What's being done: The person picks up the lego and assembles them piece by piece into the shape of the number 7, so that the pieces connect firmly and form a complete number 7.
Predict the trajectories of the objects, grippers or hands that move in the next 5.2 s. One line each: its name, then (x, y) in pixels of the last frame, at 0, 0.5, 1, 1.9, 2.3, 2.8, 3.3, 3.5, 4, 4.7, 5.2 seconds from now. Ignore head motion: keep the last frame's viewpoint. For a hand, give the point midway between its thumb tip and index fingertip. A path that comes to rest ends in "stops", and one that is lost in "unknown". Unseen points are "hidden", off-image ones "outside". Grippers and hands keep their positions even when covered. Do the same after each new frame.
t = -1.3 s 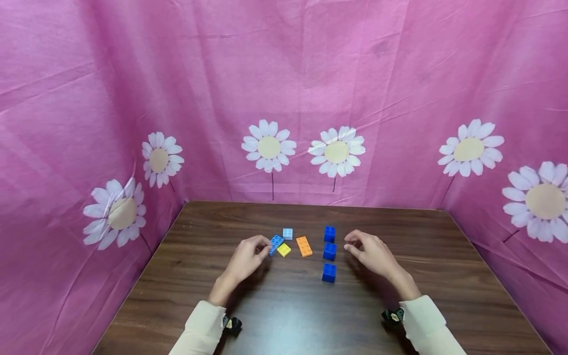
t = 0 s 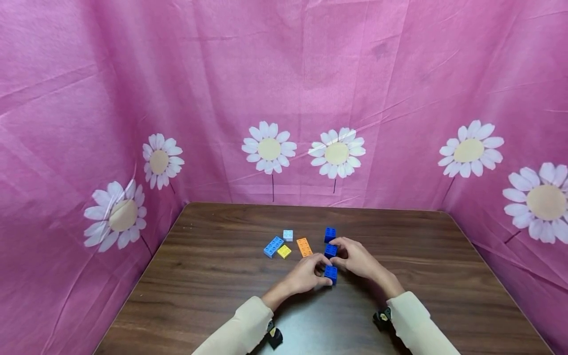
dark blue square brick: (331, 275) (325, 277) (320, 279) (316, 282) (315, 281) (315, 278) stops
dark blue square brick: (331, 251) (331, 252) (330, 252) (331, 253) (331, 251) (331, 245) (328, 245) (326, 246) (321, 249) (317, 257) (316, 264)
left hand: (339, 278) (332, 280) (327, 284) (322, 288) (322, 287) (321, 283) stops
right hand: (336, 254) (337, 255) (335, 254) (336, 255) (336, 251) (335, 247) (331, 248) (328, 249) (324, 253) (320, 260) (319, 266)

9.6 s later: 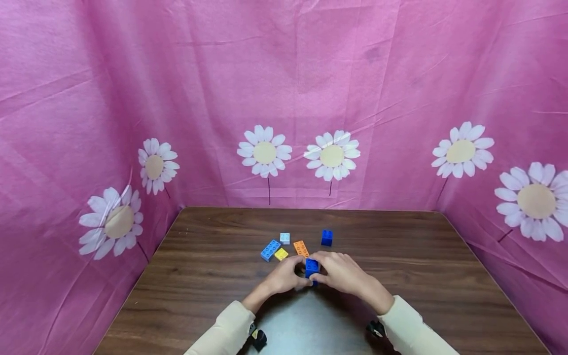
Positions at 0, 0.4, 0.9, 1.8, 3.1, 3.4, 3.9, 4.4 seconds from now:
left hand: (317, 280) (317, 280) (321, 272) (321, 270) stops
right hand: (315, 272) (324, 266) (333, 246) (330, 230) (331, 239) stops

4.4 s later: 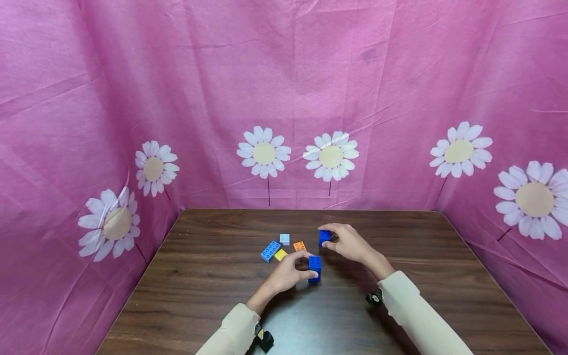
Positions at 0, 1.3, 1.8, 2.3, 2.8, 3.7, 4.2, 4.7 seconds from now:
dark blue square brick: (325, 238) (319, 246) (316, 252) stops
right hand: (327, 238) (321, 249) (319, 255) (320, 259) stops

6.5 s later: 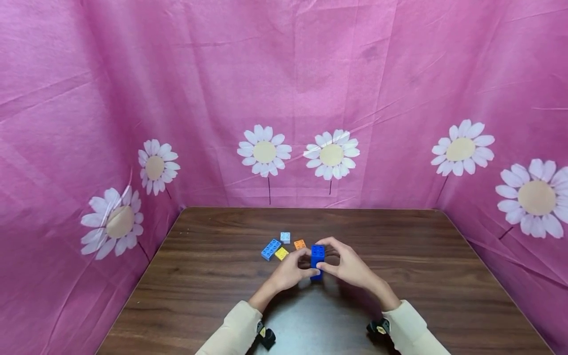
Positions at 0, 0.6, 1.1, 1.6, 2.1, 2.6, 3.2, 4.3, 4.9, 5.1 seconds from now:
left hand: (326, 268) (325, 267) (323, 266) (311, 250) (310, 240) (311, 238) (308, 246) (313, 255) (314, 252) (313, 248)

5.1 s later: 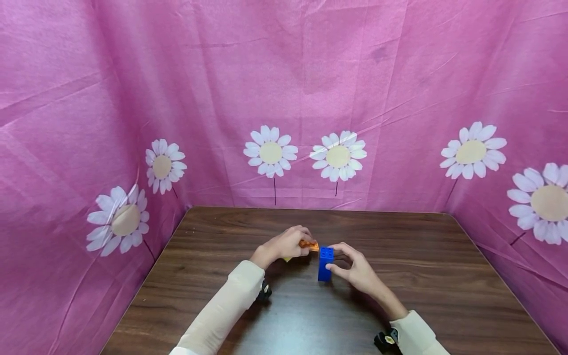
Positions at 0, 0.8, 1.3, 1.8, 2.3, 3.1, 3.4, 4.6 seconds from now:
orange flat lego plate: (309, 246) (308, 232) (312, 234) (318, 239) (321, 245) stops
left hand: (318, 250) (318, 237) (322, 238) (329, 244) (331, 251) stops

